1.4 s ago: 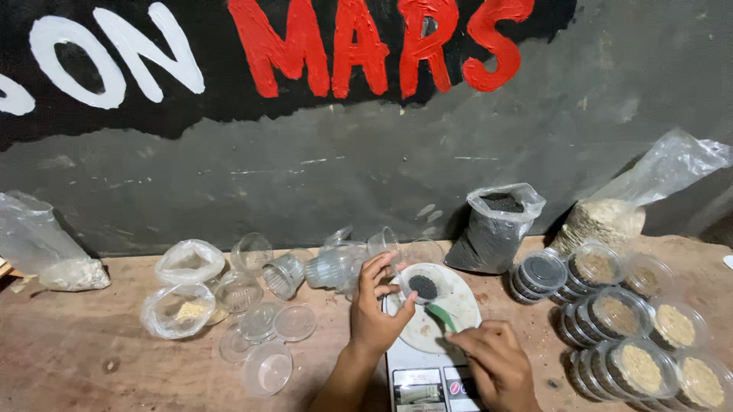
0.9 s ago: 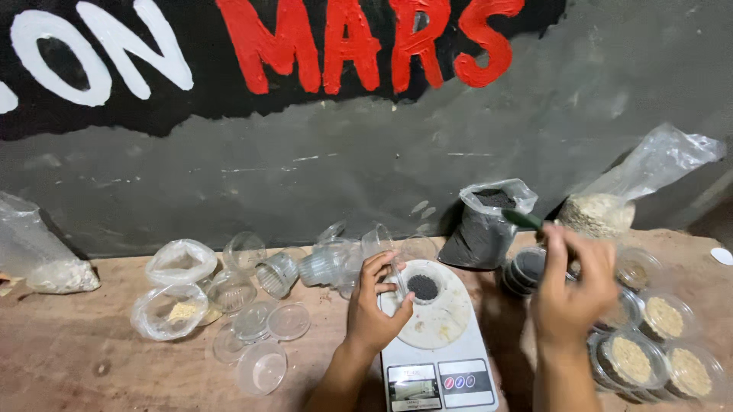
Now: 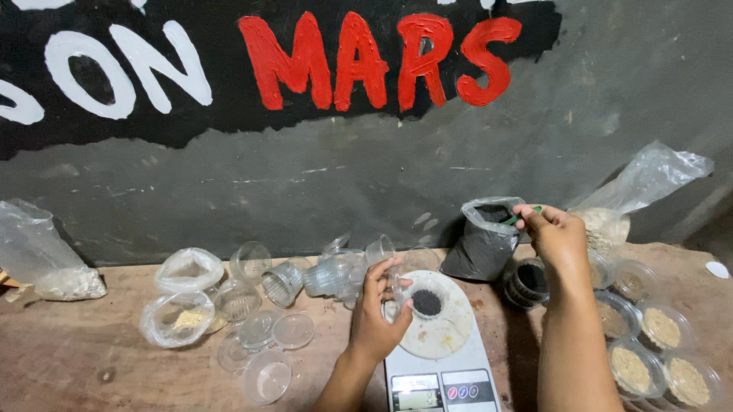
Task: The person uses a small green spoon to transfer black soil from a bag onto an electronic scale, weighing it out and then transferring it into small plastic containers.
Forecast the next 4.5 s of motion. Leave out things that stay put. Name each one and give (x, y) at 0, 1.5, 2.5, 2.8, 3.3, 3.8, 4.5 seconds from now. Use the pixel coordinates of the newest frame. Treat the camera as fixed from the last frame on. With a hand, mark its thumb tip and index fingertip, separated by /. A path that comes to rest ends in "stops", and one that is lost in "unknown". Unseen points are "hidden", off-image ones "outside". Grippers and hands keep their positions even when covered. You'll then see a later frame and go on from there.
small green plastic spoon: (519, 216) (519, 216) (455, 294) (457, 294) (458, 289) (446, 298) (444, 296)
left hand: (408, 301)/(394, 263) (379, 303)/(368, 286) (371, 296)/(357, 281) (370, 299)/(357, 284) (363, 299)/(351, 283) (364, 293)/(364, 282) (363, 292)/(364, 283)
right hand: (527, 208)/(515, 208) (555, 216)/(545, 210) (481, 291)/(472, 284) (477, 292)/(471, 285) (482, 294)/(473, 288) (463, 307)/(453, 303) (459, 307)/(449, 301)

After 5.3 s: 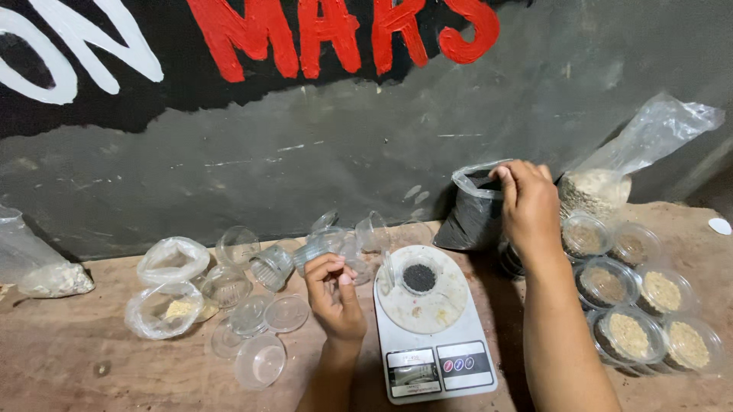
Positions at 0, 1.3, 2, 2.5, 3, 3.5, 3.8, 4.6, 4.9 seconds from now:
small green plastic spoon: hidden (513, 181) (494, 216) (443, 266) (436, 273) (431, 274) (517, 190) (504, 185) (509, 183)
right hand: (502, 168)/(493, 178) (551, 174)/(534, 173) (537, 211)/(517, 207) (471, 259)/(458, 253) (462, 282)/(449, 274) (453, 277)/(441, 271) (563, 199)/(542, 192) (524, 163)/(507, 175) (534, 173)/(516, 173)

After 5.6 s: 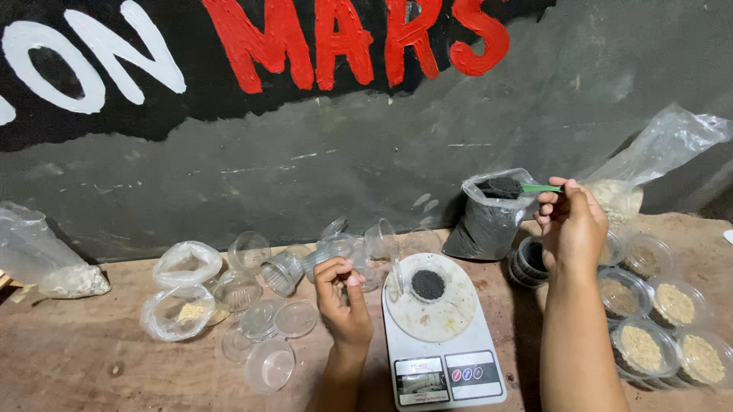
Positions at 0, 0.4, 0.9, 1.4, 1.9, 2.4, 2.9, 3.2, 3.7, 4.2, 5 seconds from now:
small green plastic spoon: (529, 188) (525, 194) (462, 269) (453, 273) (444, 279) (467, 258) (517, 188) (512, 193) (523, 187) (533, 187) (452, 272)
right hand: (571, 183)/(553, 181) (567, 193)/(549, 189) (494, 261)/(478, 259) (480, 286)/(467, 283) (472, 278)/(459, 276) (503, 279)/(484, 282) (532, 168)/(522, 176) (533, 173)/(516, 184) (558, 177)/(541, 175) (578, 180)/(560, 180) (481, 260)/(467, 259)

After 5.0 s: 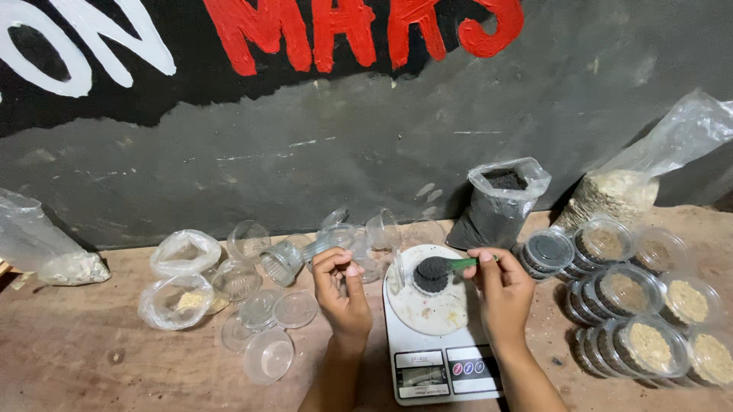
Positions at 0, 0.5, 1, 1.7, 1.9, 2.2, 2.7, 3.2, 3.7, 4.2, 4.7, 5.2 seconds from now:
small green plastic spoon: (455, 265) (451, 262) (459, 267) (465, 266) (465, 265) (450, 269) (451, 272) (459, 264) (544, 191) (529, 196) (457, 266) (449, 264)
right hand: (485, 253)/(470, 252) (476, 276)/(465, 271) (488, 266)/(476, 263) (505, 269)/(491, 265) (503, 269)/(492, 264) (481, 263)/(467, 263) (486, 255)/(472, 258) (499, 252)/(484, 253) (603, 188)/(580, 188) (575, 212)/(562, 203) (498, 247)/(483, 252) (486, 251)/(474, 251)

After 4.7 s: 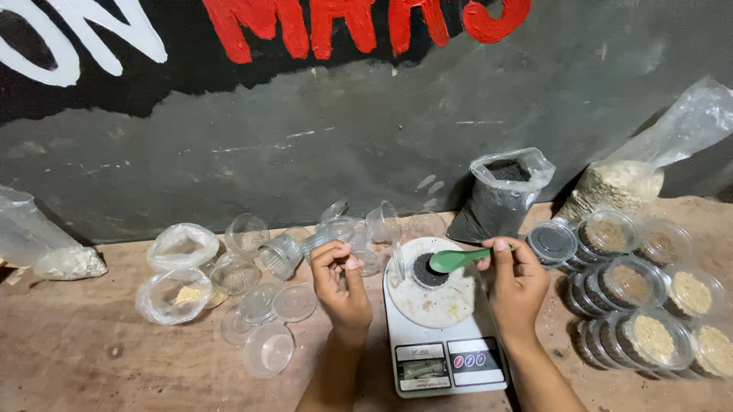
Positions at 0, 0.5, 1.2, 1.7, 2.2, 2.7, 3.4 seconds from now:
small green plastic spoon: (458, 259) (450, 256) (451, 253) (450, 267) (447, 267) (485, 235) (556, 162)
right hand: (500, 239)/(484, 244) (488, 244)/(476, 243) (480, 249)/(471, 244) (484, 246)/(469, 251) (480, 245)/(466, 249) (541, 219)/(515, 221) (587, 181)/(576, 172)

